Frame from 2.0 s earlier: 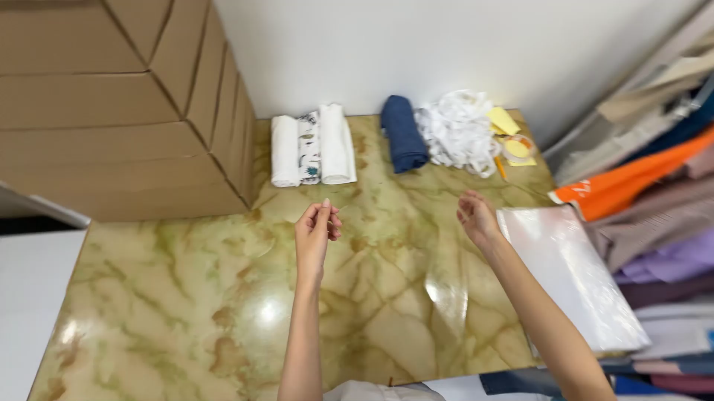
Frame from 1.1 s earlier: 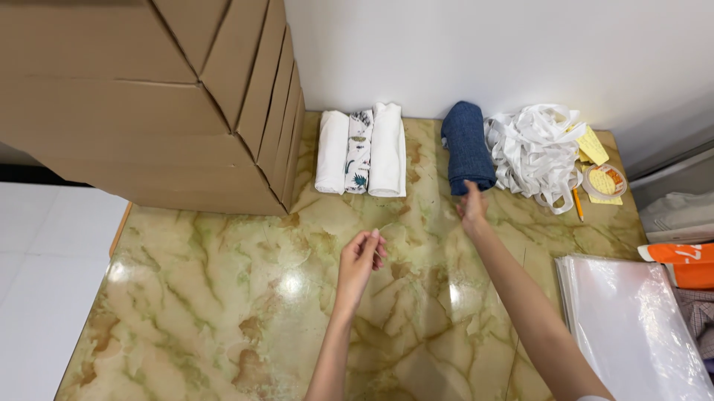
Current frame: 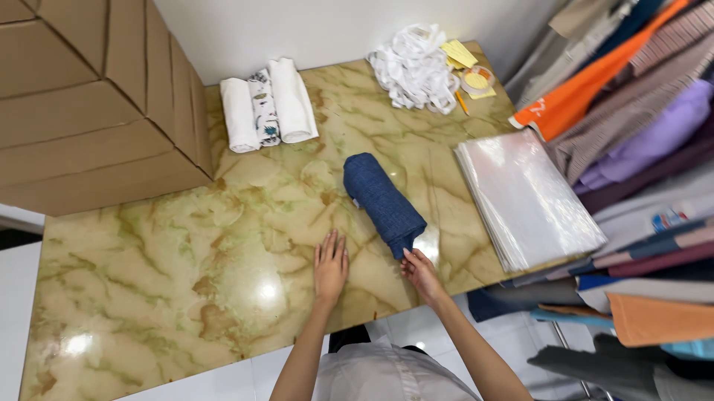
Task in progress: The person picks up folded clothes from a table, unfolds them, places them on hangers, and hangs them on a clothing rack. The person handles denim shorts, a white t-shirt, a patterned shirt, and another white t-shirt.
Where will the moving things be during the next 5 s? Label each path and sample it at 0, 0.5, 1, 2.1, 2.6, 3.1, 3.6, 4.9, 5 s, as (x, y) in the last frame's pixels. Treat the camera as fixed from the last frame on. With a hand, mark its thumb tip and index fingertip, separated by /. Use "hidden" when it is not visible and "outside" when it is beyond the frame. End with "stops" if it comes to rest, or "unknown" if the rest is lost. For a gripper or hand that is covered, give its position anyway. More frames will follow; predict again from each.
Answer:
blue denim shorts: (384, 204) (419, 273) (451, 321) outside outside outside outside outside outside
left hand: (345, 252)/(344, 235) (348, 280)/(344, 264) (392, 276)/(410, 280) (524, 282)/(506, 269) (580, 326)/(533, 300) (616, 323)/(600, 331) (702, 383)/(679, 397) (654, 374)/(638, 311) (640, 387)/(653, 339)
right hand: (404, 250)/(404, 253) (430, 297)/(431, 300) (466, 306)/(460, 307) (631, 312)/(614, 299) outside outside outside outside/(644, 366) (627, 398)/(633, 361)

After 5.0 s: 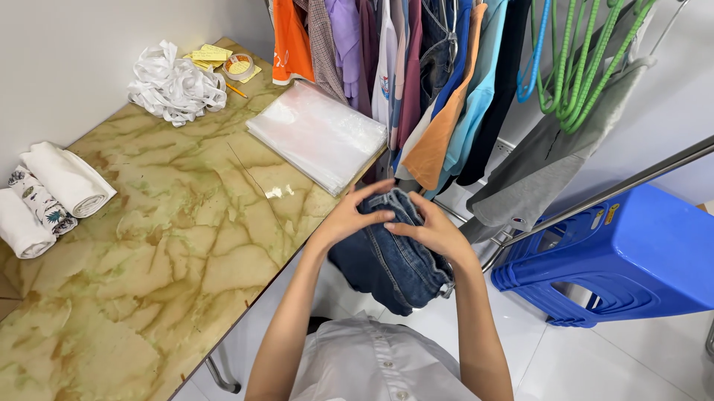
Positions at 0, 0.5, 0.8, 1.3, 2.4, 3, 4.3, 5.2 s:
blue denim shorts: (393, 258) (389, 208) (377, 226) (405, 211) (394, 213) (388, 184) (390, 179) (374, 202)
blue plastic hanger: (532, 53) (532, 53) (532, 53) (532, 53) (532, 53) (532, 53) outside outside
left hand: (396, 216)/(395, 178) (397, 186)/(365, 178) (389, 186)/(376, 181) (355, 191)/(357, 180) (311, 155)/(312, 147) (307, 132)/(308, 122) (299, 139)/(299, 134) (281, 153)/(280, 149)
right hand: (382, 230)/(387, 202) (405, 189)/(407, 181) (383, 198)/(402, 167) (456, 176)/(461, 175) (514, 171)/(516, 158) (521, 103)/(523, 101) (505, 58)/(511, 66) (506, 130)/(492, 110)

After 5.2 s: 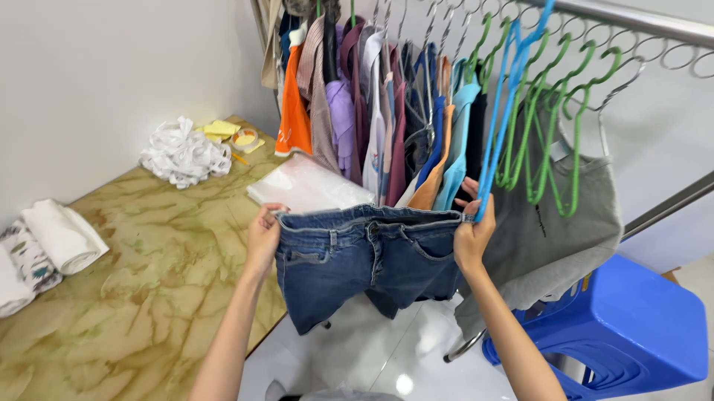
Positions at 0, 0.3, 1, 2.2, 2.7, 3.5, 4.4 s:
blue denim shorts: (368, 260) (344, 277) (323, 292) (314, 298) (313, 300) (328, 290) (331, 281)
blue plastic hanger: (505, 111) (440, 139) (267, 216) (270, 229) (262, 233) (307, 230) (298, 219)
left hand: (283, 214)/(283, 210) (270, 221)/(270, 216) (218, 250)/(191, 246) (211, 252)/(181, 268) (202, 256)/(176, 271) (241, 259)/(206, 277) (244, 264)/(214, 285)
right hand: (480, 198)/(468, 182) (419, 224)/(418, 208) (399, 216)/(391, 249) (394, 249)/(383, 232) (392, 240)/(389, 234) (408, 221)/(426, 217) (403, 212)/(406, 211)

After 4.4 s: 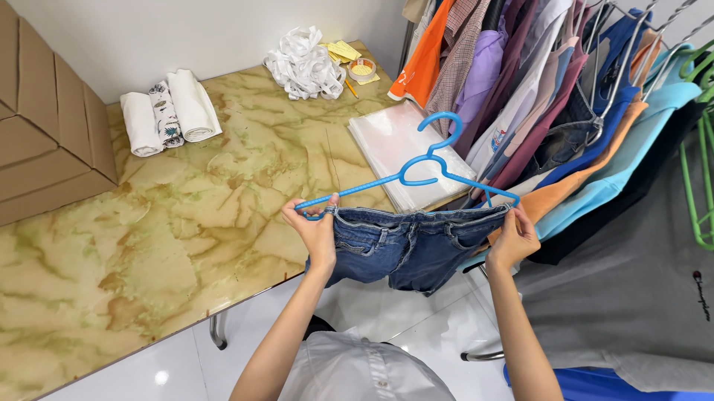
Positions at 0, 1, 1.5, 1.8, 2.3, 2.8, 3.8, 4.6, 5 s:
blue denim shorts: (407, 246) (394, 254) (393, 249) (388, 251) (391, 258) (387, 261) (388, 256) (381, 275) (395, 286)
blue plastic hanger: (421, 176) (429, 195) (417, 192) (410, 195) (417, 200) (410, 193) (403, 181) (446, 222) (458, 238)
left hand: (336, 195)/(304, 203) (349, 219)/(314, 229) (334, 220)/(301, 230) (327, 220)/(294, 231) (333, 222)/(300, 231) (327, 212)/(294, 221) (319, 200)/(286, 209) (373, 206)/(340, 204) (378, 212)/(354, 191)
right hand: (510, 208)/(514, 209) (482, 207)/(484, 205) (479, 202)/(481, 202) (472, 203)/(477, 207) (479, 213)/(492, 211) (474, 225)/(483, 212) (481, 217)/(485, 209) (455, 242)/(459, 218) (450, 230)/(451, 256)

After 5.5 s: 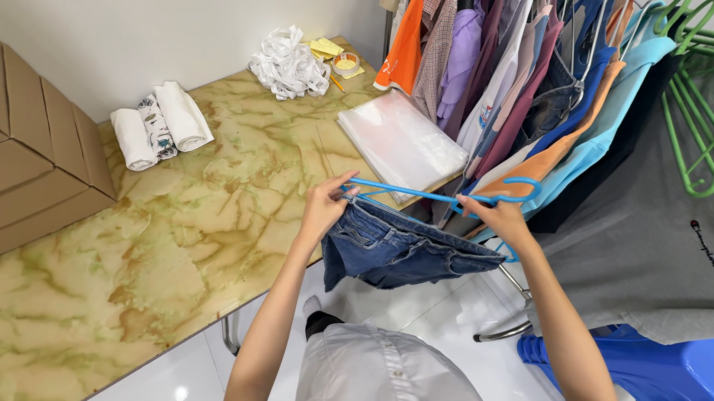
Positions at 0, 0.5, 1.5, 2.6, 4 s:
blue denim shorts: (399, 247) (397, 244) (378, 259) (376, 249) (408, 261)
blue plastic hanger: (463, 204) (464, 203) (416, 181) (438, 186) (461, 210)
left hand: (358, 189)/(357, 170) (354, 194)/(359, 183) (360, 215)/(356, 226) (352, 229)/(345, 229) (358, 218)/(358, 233)
right hand: (459, 199)/(465, 220) (459, 204)/(470, 223) (368, 224)/(377, 205) (358, 221)/(376, 200) (368, 224)/(391, 210)

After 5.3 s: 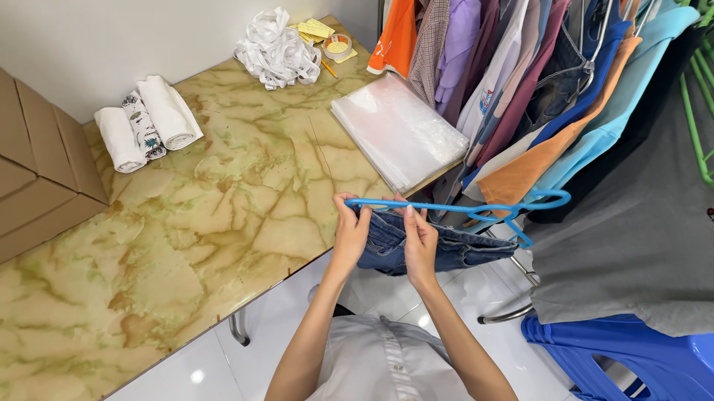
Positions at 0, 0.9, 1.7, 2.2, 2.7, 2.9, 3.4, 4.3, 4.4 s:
blue denim shorts: (430, 247) (401, 245) (432, 251) (546, 305) (640, 362) (614, 341) (536, 243) (581, 276) (582, 283)
blue plastic hanger: (489, 213) (474, 194) (477, 197) (583, 224) (690, 227) (689, 199) (646, 116) (684, 137) outside
light blue shirt: (625, 109) (625, 109) (625, 109) (625, 109) (619, 120) (588, 110) (582, 88) (552, 97) (545, 92)
left hand: (364, 206)/(355, 200) (400, 207)/(387, 203) (384, 178)/(375, 184) (489, 181)/(491, 177) (579, 155)/(623, 132) (556, 132)/(579, 110) (543, 120)/(540, 105) (537, 118)/(533, 113) (526, 121)/(522, 115)
right hand: (408, 207)/(392, 197) (402, 210)/(396, 192) (529, 248)/(534, 245) (656, 308)/(660, 319) outside outside/(696, 270) (626, 176)/(620, 165) (674, 203)/(662, 189) (702, 206)/(692, 191)

